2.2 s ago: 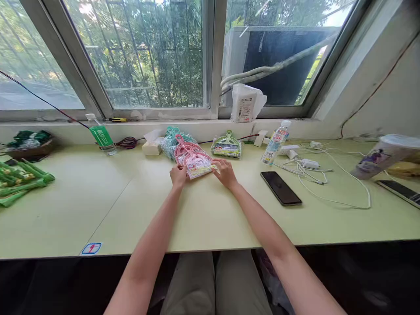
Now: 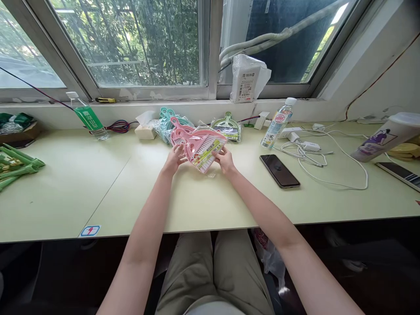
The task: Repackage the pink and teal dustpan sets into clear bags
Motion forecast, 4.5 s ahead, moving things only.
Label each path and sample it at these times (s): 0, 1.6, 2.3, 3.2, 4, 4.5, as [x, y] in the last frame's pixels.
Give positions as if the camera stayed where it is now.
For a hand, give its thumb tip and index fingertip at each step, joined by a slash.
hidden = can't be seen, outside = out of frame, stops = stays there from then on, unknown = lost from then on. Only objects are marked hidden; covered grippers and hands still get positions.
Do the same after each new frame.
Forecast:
pink dustpan: [205, 148] [197, 162] [210, 146] [211, 161] [208, 167] [204, 152]
small pink brush with white bristles: [203, 146] [195, 161] [209, 144] [210, 160] [214, 157] [234, 146]
colorful paper label card: [210, 154] [206, 164] [218, 148] [242, 162] [235, 158] [235, 158]
clear plastic bag: [204, 151] [186, 154] [143, 160] stops
left hand: [185, 144]/[186, 145] [182, 147]/[181, 148] [194, 145]/[191, 141] [201, 149]/[206, 152] [204, 146]/[209, 152] [188, 146]/[192, 149]
right hand: [210, 151]/[216, 147] [207, 160]/[206, 153] [219, 148]/[221, 144] [215, 148]/[216, 149] [212, 148]/[216, 151] [224, 139]/[227, 145]

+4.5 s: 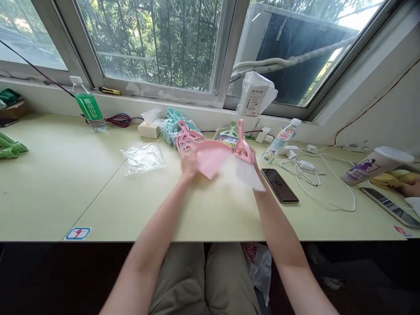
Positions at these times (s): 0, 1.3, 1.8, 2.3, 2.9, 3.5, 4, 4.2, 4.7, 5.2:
pink dustpan: [211, 158] [201, 177] [218, 184] [219, 186] [222, 187] [220, 187] [222, 175] [214, 169] [204, 156] [203, 157]
small pink brush with white bristles: [244, 157] [226, 171] [216, 183] [217, 185] [221, 185] [219, 185] [219, 173] [214, 168] [202, 154] [202, 155]
colorful paper label card: [253, 171] [253, 171] [253, 171] [253, 171] [253, 171] [253, 171] [253, 171] [253, 171] [239, 171] [233, 173]
left hand: [195, 151]/[199, 154] [195, 162]/[192, 166] [200, 162]/[200, 167] [207, 169]/[210, 168] [206, 170]/[212, 169] [206, 170]/[211, 170] [224, 169]/[223, 161] [215, 164]/[213, 157] [203, 159]/[197, 151] [196, 156]/[196, 153]
right hand: [235, 149]/[236, 155] [225, 161]/[228, 163] [214, 171]/[217, 171] [213, 172]/[215, 173] [215, 175]/[217, 174] [212, 176]/[215, 174] [218, 164]/[220, 164] [228, 157]/[225, 157] [232, 170]/[232, 162] [229, 167]/[230, 160]

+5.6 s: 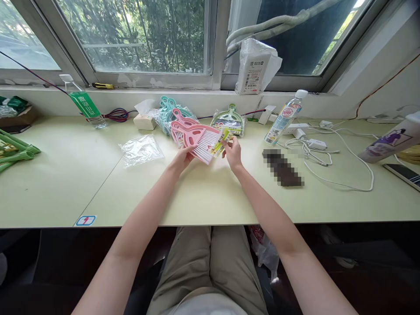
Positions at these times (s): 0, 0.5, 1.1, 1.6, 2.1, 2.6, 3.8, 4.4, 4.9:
pink dustpan: [203, 143] [201, 139] [206, 140] [211, 141] [212, 141] [211, 142] [215, 141] [208, 144] [212, 140]
small pink brush with white bristles: [201, 141] [199, 137] [204, 138] [209, 139] [210, 139] [209, 140] [212, 139] [206, 142] [210, 138]
clear plastic bag: [141, 151] [141, 151] [141, 151] [141, 151] [139, 144] [131, 135] [168, 132] [172, 126] [183, 122]
left hand: [198, 146]/[197, 139] [205, 152]/[197, 134] [205, 154]/[201, 134] [148, 146]/[136, 134] [152, 151]/[155, 148] [145, 140]/[151, 131] [173, 149]/[181, 139] [180, 144]/[189, 135] [187, 139]/[185, 127]
right hand: [221, 138]/[226, 141] [223, 138]/[227, 138] [215, 146]/[215, 145] [219, 144]/[220, 144] [221, 146]/[222, 144] [221, 146]/[221, 144] [224, 143]/[225, 141] [217, 147]/[218, 144] [221, 145]/[221, 142]

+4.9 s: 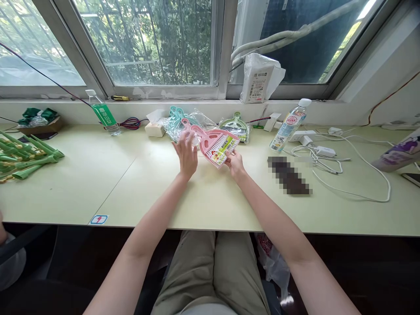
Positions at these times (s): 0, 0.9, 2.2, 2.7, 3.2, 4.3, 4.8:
clear plastic bag: [190, 129] [209, 138] [218, 140] [219, 142] [222, 147] [219, 149] [215, 143]
left hand: [193, 145]/[191, 134] [209, 149]/[210, 147] [213, 155]/[207, 139] [218, 156]/[199, 134] [214, 160]/[220, 158] [223, 168]/[223, 163] [194, 145]/[178, 137]

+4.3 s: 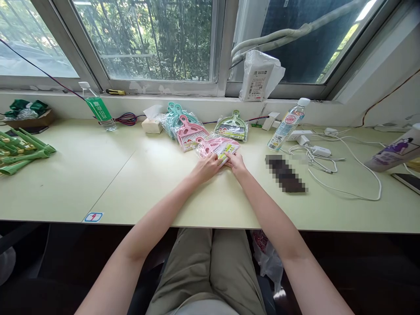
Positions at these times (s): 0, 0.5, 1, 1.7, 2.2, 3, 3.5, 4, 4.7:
pink dustpan: [220, 148] [217, 143] [219, 140] [215, 140] [207, 141] [214, 145] [212, 146] [213, 144] [214, 142]
small pink brush with white bristles: [218, 146] [215, 141] [217, 136] [213, 137] [205, 138] [212, 143] [210, 143] [211, 141] [214, 139]
colorful paper label card: [226, 153] [223, 150] [224, 149] [220, 151] [209, 147] [217, 154] stops
clear plastic bag: [217, 147] [213, 141] [219, 141] [215, 142] [207, 142] [214, 147] [212, 147] [213, 145] [214, 144]
left hand: [221, 166]/[221, 161] [192, 142]/[176, 134] [213, 148]/[212, 144] [207, 152]/[207, 145] [194, 147]/[198, 144] [207, 155]/[209, 151] [208, 154]/[206, 145] [211, 162]/[209, 141] [202, 150]/[202, 146]
right hand: [225, 153]/[226, 151] [224, 147]/[226, 145] [228, 148]/[229, 143] [227, 146]/[225, 144] [227, 148]/[225, 144] [231, 142]/[229, 139] [230, 143]/[227, 140] [230, 143]/[228, 139] [228, 148]/[231, 144]

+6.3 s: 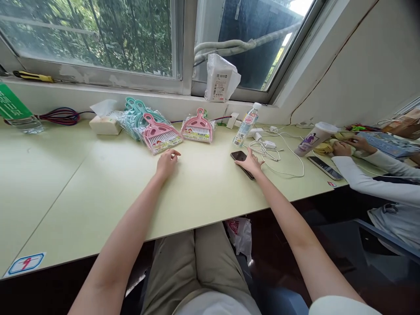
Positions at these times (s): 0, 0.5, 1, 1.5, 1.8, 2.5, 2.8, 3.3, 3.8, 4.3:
left hand: [176, 156]/[181, 157] [176, 157]/[181, 157] [176, 158]/[182, 155] [176, 154]/[179, 152] [165, 142]/[163, 142] [161, 143]/[158, 139] [161, 143]/[159, 140] [160, 143]/[159, 140] stops
right hand: [235, 162]/[248, 148] [235, 160]/[245, 154] [236, 160]/[246, 155] [253, 153]/[248, 154] [259, 154]/[251, 162] [256, 157]/[256, 152] [257, 160]/[257, 153] [256, 159]/[255, 157] [256, 161]/[252, 162] [256, 159]/[255, 155]

